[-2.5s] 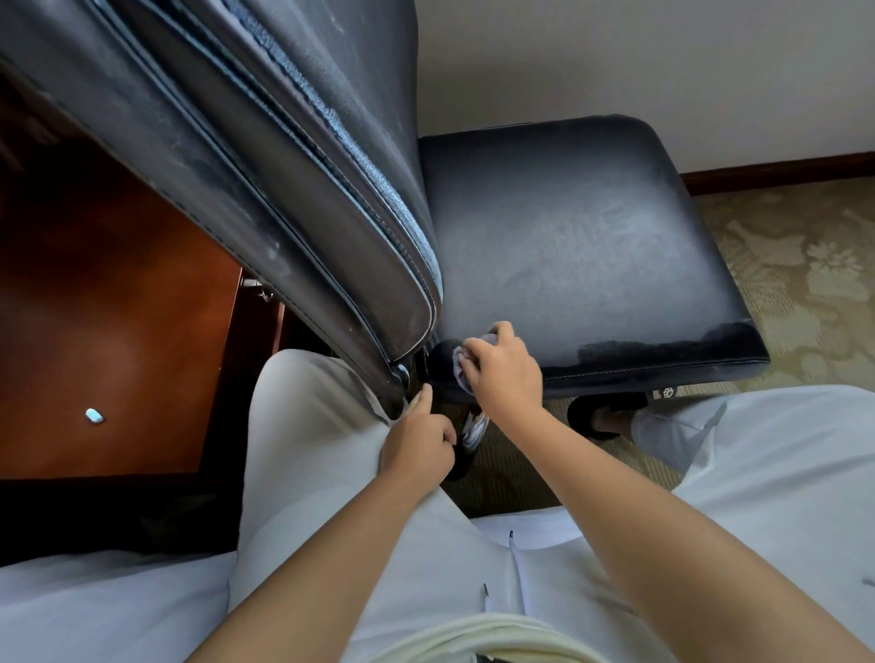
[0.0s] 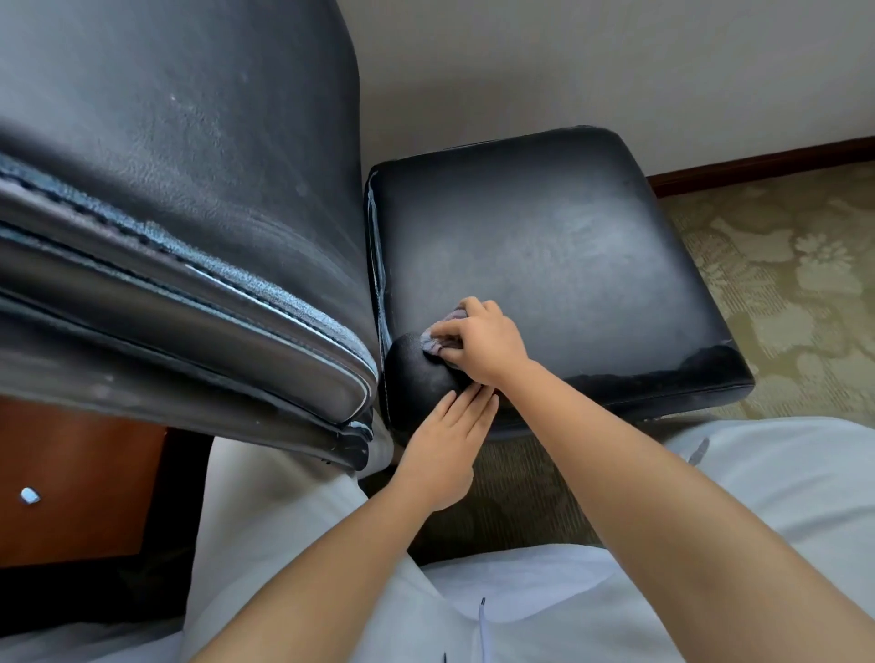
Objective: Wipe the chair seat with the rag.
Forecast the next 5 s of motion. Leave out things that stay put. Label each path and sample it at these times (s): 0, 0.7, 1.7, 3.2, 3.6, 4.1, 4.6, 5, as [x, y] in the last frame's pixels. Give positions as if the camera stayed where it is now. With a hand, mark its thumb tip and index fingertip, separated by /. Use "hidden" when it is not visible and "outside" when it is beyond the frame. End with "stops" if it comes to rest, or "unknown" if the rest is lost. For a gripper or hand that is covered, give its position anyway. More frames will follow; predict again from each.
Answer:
gray-purple rag: [437, 336] [443, 351] [409, 343] [394, 331] [421, 350] [430, 360] [421, 360] [387, 349]
black leather swivel chair: [410, 260] [410, 266] [410, 262] [405, 255] [410, 271] [432, 245] [437, 235] [421, 227]
left hand: [476, 438]/[495, 384] [463, 443]/[458, 376] [419, 477]/[435, 415] [418, 483]/[433, 425] [419, 436]/[426, 434] [398, 304]/[381, 244] [365, 287]/[362, 231] [347, 279]/[352, 193]
right hand: [432, 344]/[426, 328] [440, 360]/[429, 349] [402, 363]/[402, 338] [383, 341]/[382, 323] [418, 361]/[416, 344] [429, 369]/[429, 347] [425, 367]/[424, 344] [404, 388]/[398, 362]

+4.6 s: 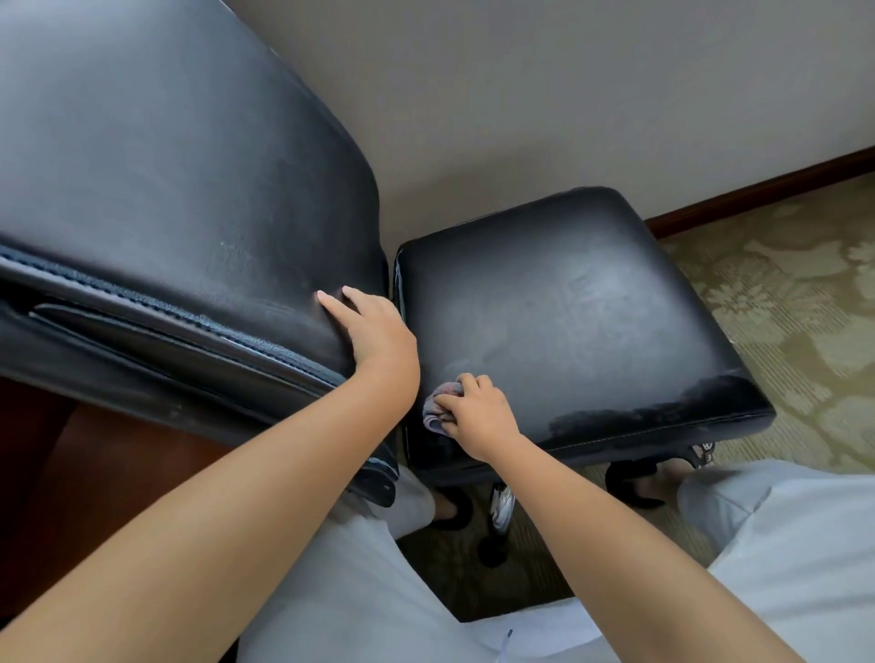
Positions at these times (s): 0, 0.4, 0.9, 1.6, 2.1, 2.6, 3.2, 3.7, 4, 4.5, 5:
gray-purple rag: [439, 407] [412, 401] [398, 364] [396, 379] [394, 378] [395, 370] [393, 352] [396, 359] [400, 321] [412, 390] [451, 416]
black leather swivel chair: [431, 301] [423, 297] [420, 285] [424, 278] [423, 280] [423, 280] [425, 274] [424, 276] [425, 257] [423, 283] [413, 302]
left hand: [375, 349]/[372, 305] [366, 344]/[366, 278] [364, 316]/[366, 255] [378, 268]/[372, 219] [380, 270]/[377, 222] [375, 273]/[371, 220] [382, 267]/[381, 219] [382, 267]/[379, 219] [383, 267]/[379, 217] [374, 263]/[363, 231] [482, 268]/[472, 277]
right hand: [442, 413]/[441, 393] [429, 435]/[422, 412] [400, 376]/[405, 355] [422, 417]/[411, 402] [416, 396]/[403, 383] [420, 403]/[408, 386] [395, 350]/[393, 342] [403, 359]/[394, 350] [407, 320]/[404, 308] [431, 393]/[412, 379] [454, 392]/[443, 382]

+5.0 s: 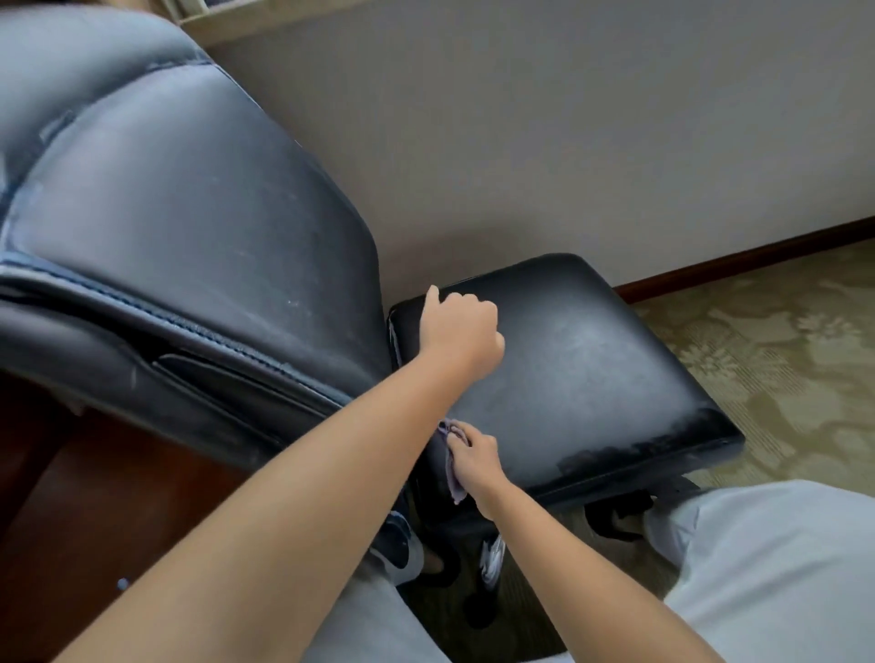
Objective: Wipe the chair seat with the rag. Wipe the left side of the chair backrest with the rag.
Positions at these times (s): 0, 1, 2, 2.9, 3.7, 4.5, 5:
gray-purple rag: [450, 459] [508, 471] [469, 481] [418, 454] [398, 449] [366, 462] [403, 402]
black leather swivel chair: [407, 335] [407, 335] [426, 381] [422, 346] [421, 343] [412, 350] [412, 341]
left hand: [487, 322]/[478, 329] [459, 479]/[450, 493] [383, 550]/[351, 568] [321, 460]/[309, 473] [303, 449]/[257, 406] [305, 435]/[262, 393] [292, 437]/[258, 386]
right hand: [454, 436]/[443, 426] [514, 454]/[508, 438] [472, 463]/[461, 449] [421, 451]/[423, 447] [398, 449]/[401, 438] [369, 479]/[364, 469] [411, 409]/[414, 400]

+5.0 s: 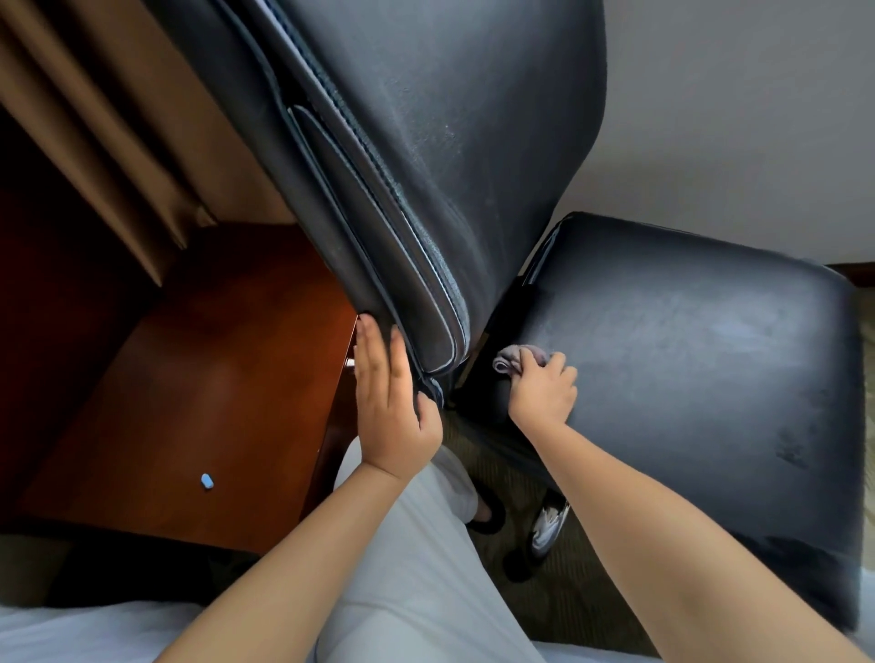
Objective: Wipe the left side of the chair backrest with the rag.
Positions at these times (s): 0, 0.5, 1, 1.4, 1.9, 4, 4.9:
gray-purple rag: [514, 360] [467, 386] [468, 430] [513, 453] [548, 476] [473, 470] [515, 461]
black leather swivel chair: [550, 294] [545, 293] [554, 305] [587, 313] [588, 322] [584, 347] [584, 355]
left hand: [412, 384]/[391, 320] [418, 381]/[393, 315] [408, 373]/[381, 314] [421, 378]/[385, 316] [427, 382]/[387, 314] [488, 473]/[451, 407] [489, 478]/[446, 411]
right hand: [523, 370]/[527, 361] [474, 386]/[470, 367] [485, 467]/[471, 440] [541, 499]/[526, 464] [572, 527]/[562, 487] [472, 456]/[465, 462] [521, 481]/[519, 453]

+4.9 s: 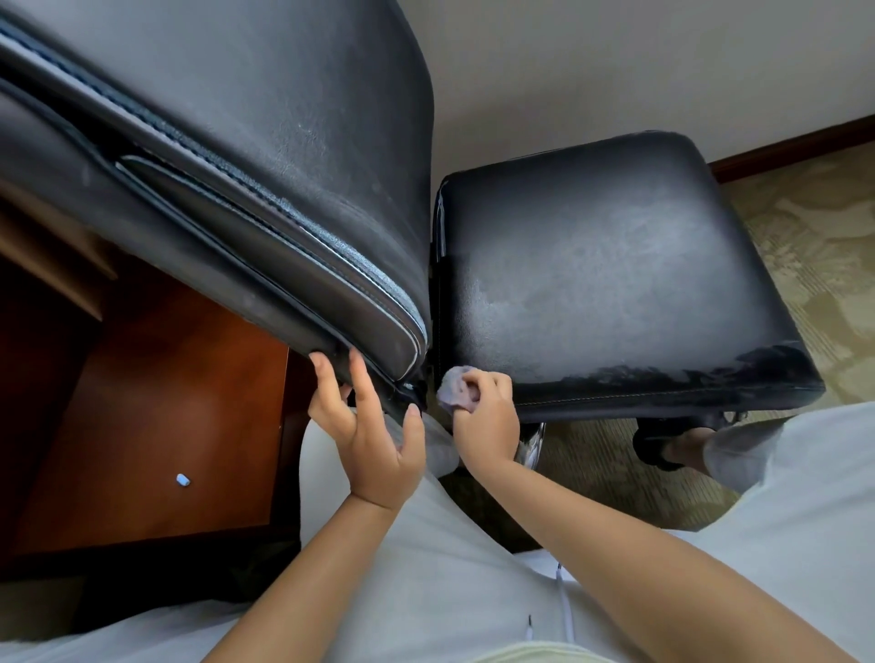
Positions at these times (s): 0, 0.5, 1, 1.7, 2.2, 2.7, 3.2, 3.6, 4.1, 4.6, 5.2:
gray-purple rag: [457, 388] [445, 399] [418, 398] [418, 396] [429, 396] [437, 398] [442, 443] [446, 446] [416, 411] [396, 397] [406, 405]
black leather swivel chair: [465, 267] [464, 265] [465, 268] [465, 266] [465, 267] [469, 267] [471, 265] [472, 269] [470, 276] [461, 278] [459, 286]
left hand: [411, 398]/[357, 347] [415, 394]/[362, 346] [408, 396]/[361, 345] [410, 399]/[356, 348] [418, 406]/[364, 349] [422, 410]/[368, 353] [425, 405]/[368, 350] [423, 408]/[368, 353] [416, 408]/[361, 357] [389, 421]/[327, 364] [366, 416]/[309, 359]
right hand: [465, 405]/[459, 381] [455, 435]/[448, 405] [419, 405]/[413, 373] [410, 398]/[409, 392] [425, 397]/[421, 390] [434, 397]/[431, 390] [434, 416]/[432, 429] [440, 420]/[433, 427] [408, 397]/[402, 400] [394, 399]/[384, 384] [401, 406]/[399, 391]

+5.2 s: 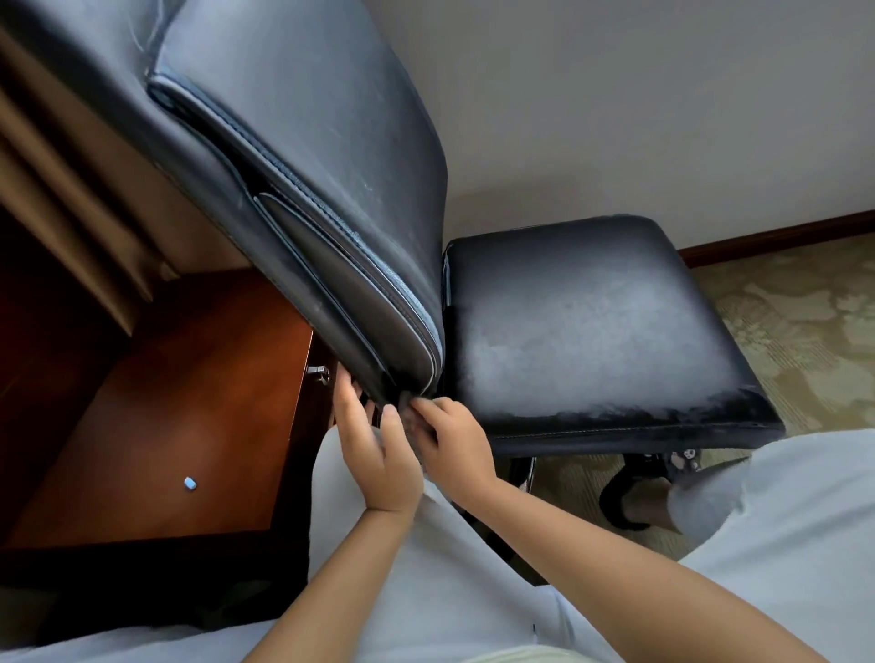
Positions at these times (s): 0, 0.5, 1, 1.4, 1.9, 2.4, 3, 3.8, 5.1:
gray-purple rag: [413, 416] [398, 396] [411, 410] [433, 393] [424, 394] [425, 388] [420, 412] [391, 388] [437, 453]
left hand: [386, 406]/[341, 358] [410, 396]/[345, 359] [398, 394]/[338, 356] [386, 391]/[329, 359] [383, 390]/[328, 357] [387, 388]/[330, 356] [390, 389]/[330, 359] [355, 403]/[335, 369] [374, 386]/[329, 361]
right hand: [409, 415]/[407, 403] [408, 403]/[395, 383] [410, 431]/[405, 398] [420, 409]/[413, 393] [420, 393]/[427, 404] [434, 395]/[431, 369] [426, 419]/[419, 399] [394, 389]/[388, 362] [443, 433]/[426, 417]

